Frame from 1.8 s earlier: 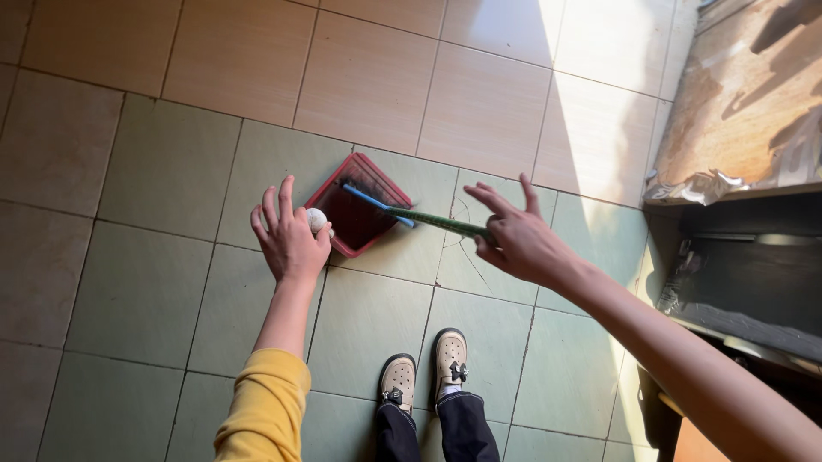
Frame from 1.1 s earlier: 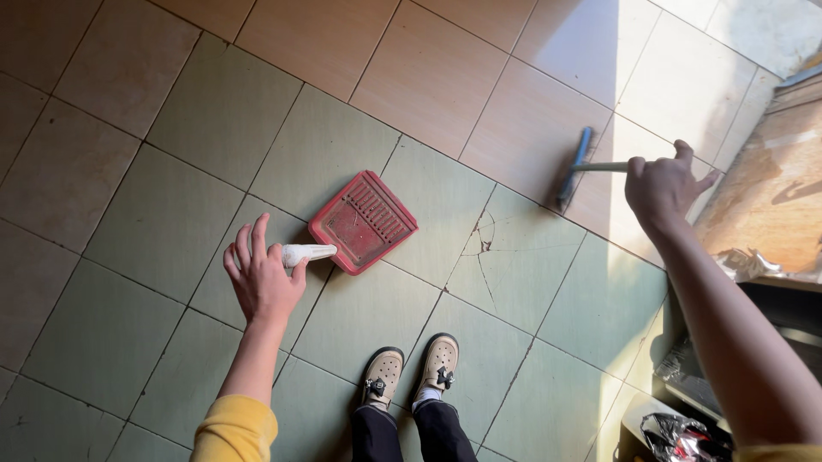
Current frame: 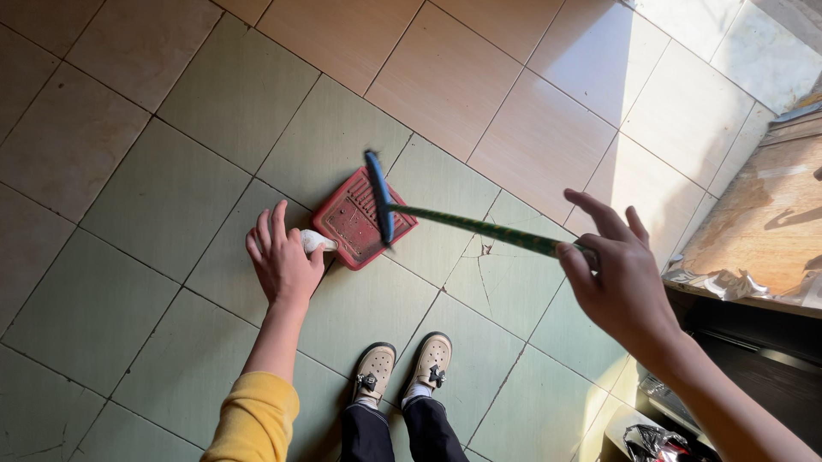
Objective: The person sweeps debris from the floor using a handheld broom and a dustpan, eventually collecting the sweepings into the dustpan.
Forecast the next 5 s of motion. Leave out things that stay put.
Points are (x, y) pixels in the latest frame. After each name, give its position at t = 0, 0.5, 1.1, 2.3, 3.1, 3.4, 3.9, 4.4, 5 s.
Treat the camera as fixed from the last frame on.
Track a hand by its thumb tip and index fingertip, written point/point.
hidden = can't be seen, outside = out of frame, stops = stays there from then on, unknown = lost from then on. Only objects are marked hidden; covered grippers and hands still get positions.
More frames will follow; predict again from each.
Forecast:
red dustpan with long white handle: (360, 222) (359, 227) (369, 236) (526, 246) (583, 270) (594, 274) (611, 269) (616, 263) (579, 270)
broom with green handle and blue head: (408, 210) (488, 178) (417, 214) (618, 313) (671, 324) (688, 299) (685, 305) (690, 291) (690, 291)
left hand: (319, 248)/(297, 242) (302, 264)/(278, 257) (335, 260)/(313, 254) (623, 290)/(625, 273) (714, 303)/(736, 295) (741, 306)/(764, 300) (786, 285)/(809, 282) (788, 275)/outside (773, 266)/(784, 251)
right hand: (560, 251)/(569, 279) (499, 222)/(518, 240) (515, 252)/(541, 281) outside/(800, 381) outside outside outside outside (760, 268)/(780, 252)

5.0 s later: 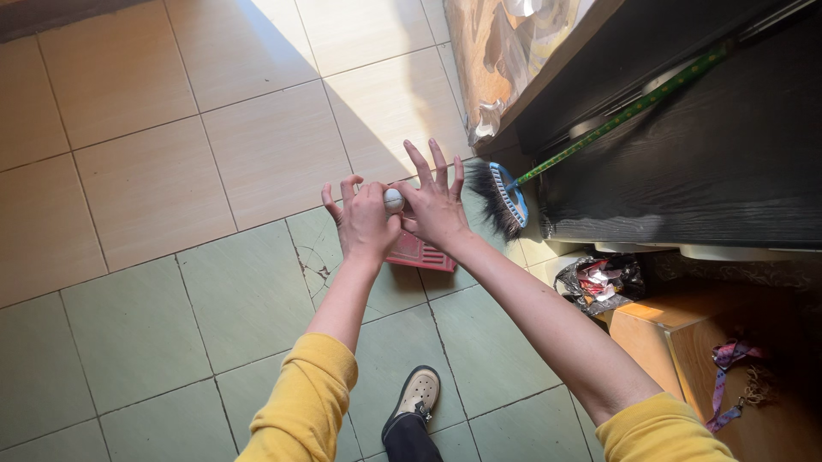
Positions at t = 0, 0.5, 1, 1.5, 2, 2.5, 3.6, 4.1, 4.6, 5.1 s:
red dustpan with long white handle: (416, 249) (365, 260) (386, 249) (386, 249) (386, 249) (386, 249) (358, 291) (357, 287) (342, 297) (375, 345)
small trash bin lined with black bag: (598, 281) (598, 281) (598, 281) (598, 281) (627, 302) (579, 341) (468, 373) stops
left hand: (393, 215)/(387, 195) (313, 242)/(310, 223) (501, 299)/(530, 257) (608, 351)/(660, 318) (586, 352)/(629, 321) (538, 336)/(578, 304) (272, 277)/(259, 222) (256, 338)/(227, 289) (260, 344)/(248, 314) (337, 431)/(318, 404)
right hand: (400, 216)/(396, 193) (354, 280)/(355, 236) (551, 316)/(573, 294) (636, 350)/(661, 333) (617, 370)/(630, 351) (553, 380)/(556, 371) (281, 320)/(283, 269) (279, 313)/(292, 292) (243, 346)/(263, 340) (317, 437)/(349, 419)

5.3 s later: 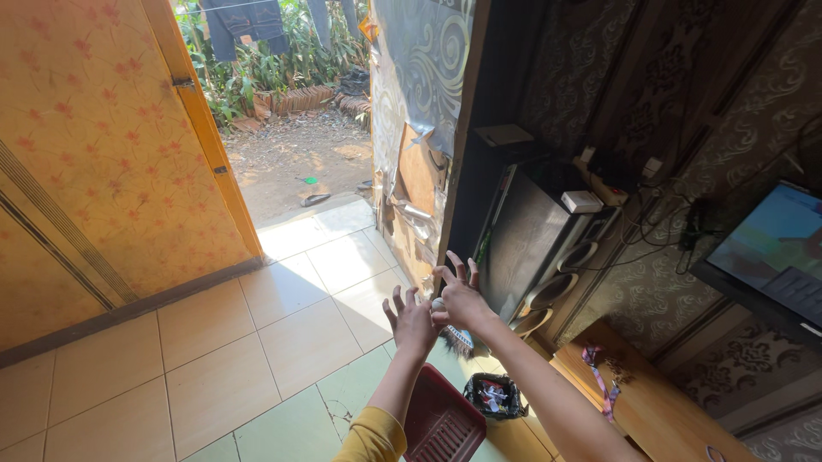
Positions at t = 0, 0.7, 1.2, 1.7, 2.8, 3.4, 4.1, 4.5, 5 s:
red dustpan with long white handle: (441, 417) (482, 442) (499, 438) (483, 423) (530, 350) (529, 339) (538, 327) (531, 333) (540, 341)
left hand: (440, 322)/(430, 309) (496, 333)/(486, 320) (493, 331)/(484, 316) (484, 326)/(477, 312) (546, 288)/(549, 275) (543, 298)/(543, 280) (528, 325)/(530, 300) (515, 349)/(518, 322) (539, 379)/(537, 355)
right hand: (435, 325)/(450, 310) (495, 332)/(511, 327) (493, 331)/(503, 315) (480, 323)/(496, 305) (545, 289)/(567, 281) (543, 284)/(561, 292) (558, 306)/(575, 311) (560, 340)/(574, 349) (569, 373)/(587, 385)

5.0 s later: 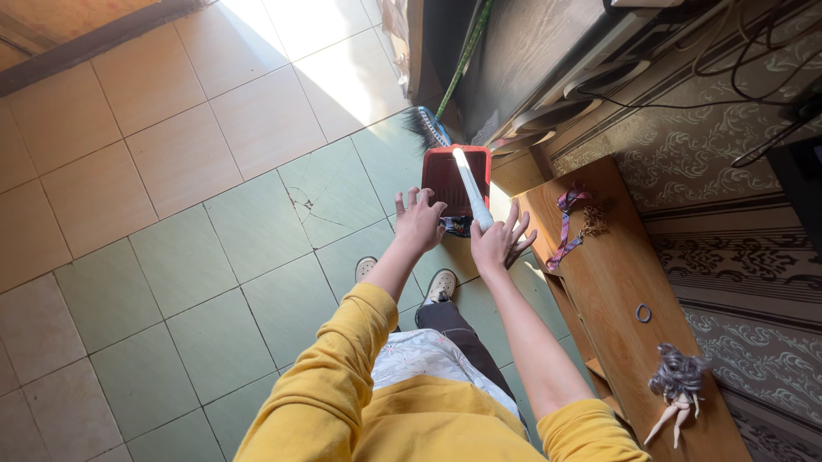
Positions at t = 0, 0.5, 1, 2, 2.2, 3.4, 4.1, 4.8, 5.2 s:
red dustpan with long white handle: (459, 182) (455, 184) (464, 172) (466, 166) (471, 183) (479, 176) (476, 178) (480, 162) (473, 177)
left hand: (440, 232)/(443, 206) (454, 249)/(466, 217) (462, 239)/(474, 221) (460, 242)/(478, 201) (456, 251)/(477, 194) (453, 250)/(466, 185) (447, 252)/(463, 188) (443, 248)/(460, 186) (444, 250)/(457, 191)
right hand: (475, 224)/(491, 234) (466, 229)/(481, 236) (464, 232)/(476, 241) (465, 239)/(481, 247) (471, 248)/(484, 259) (472, 257)/(488, 266) (471, 258)/(487, 267) (470, 263)/(484, 272) (474, 246)/(489, 253)

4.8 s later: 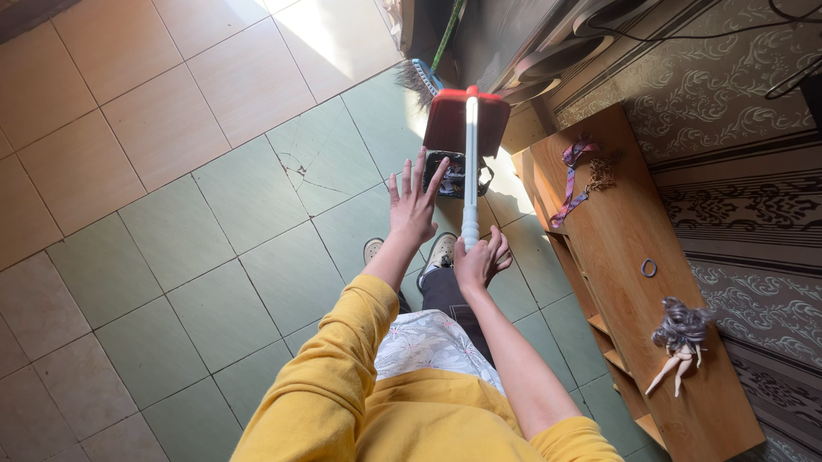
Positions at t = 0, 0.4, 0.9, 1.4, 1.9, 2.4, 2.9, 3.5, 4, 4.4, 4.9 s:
red dustpan with long white handle: (467, 128) (460, 146) (352, 174) (348, 280) (339, 247) (307, 209) (306, 157) (298, 142) (339, 149) (379, 120) (384, 95)
small trash bin lined with black bag: (457, 176) (457, 176) (457, 176) (457, 176) (457, 176) (457, 176) (415, 148) (458, 134) (484, 160) stops
left hand: (429, 226)/(444, 158) (431, 228)/(441, 164) (405, 204)/(411, 172) (350, 237)/(330, 221) (325, 248)/(305, 237) (299, 213)/(275, 204) (278, 204)/(263, 204) (277, 190)/(263, 194) (347, 128)/(333, 128) (378, 119)/(355, 100) (383, 122)/(368, 102)
right hand: (460, 240)/(476, 248) (464, 221)/(480, 228) (404, 197)/(421, 180) (364, 228)/(373, 192) (416, 241)/(422, 206) (430, 249)/(432, 213) (439, 203)/(414, 188) (453, 165)/(421, 161) (394, 112)/(369, 66) (434, 59)/(411, 17) outside

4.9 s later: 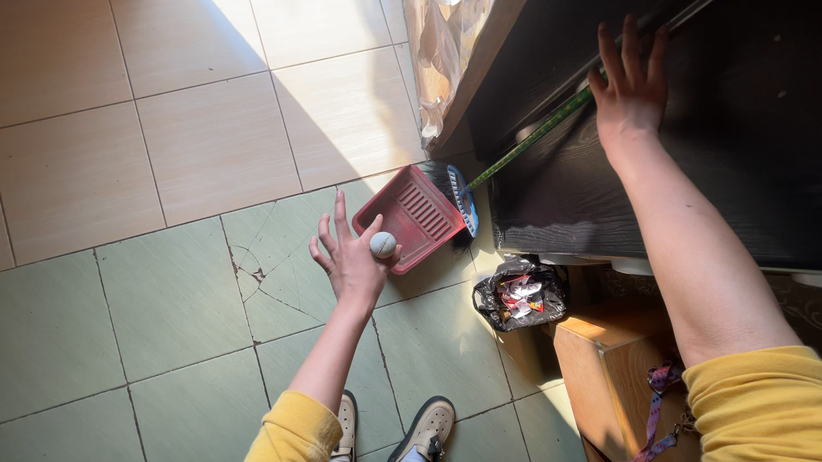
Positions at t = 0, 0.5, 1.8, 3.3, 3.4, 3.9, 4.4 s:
red dustpan with long white handle: (410, 218) (408, 228) (166, 442) outside outside outside outside
broom with green handle and blue head: (485, 177) (491, 184) (281, 324) outside outside outside outside
left hand: (397, 255)/(384, 222) (387, 260)/(372, 251) outside outside outside outside outside
right hand: (627, 107)/(590, 69) (640, 109)/(637, 93) (436, 285)/(440, 277) outside outside outside outside

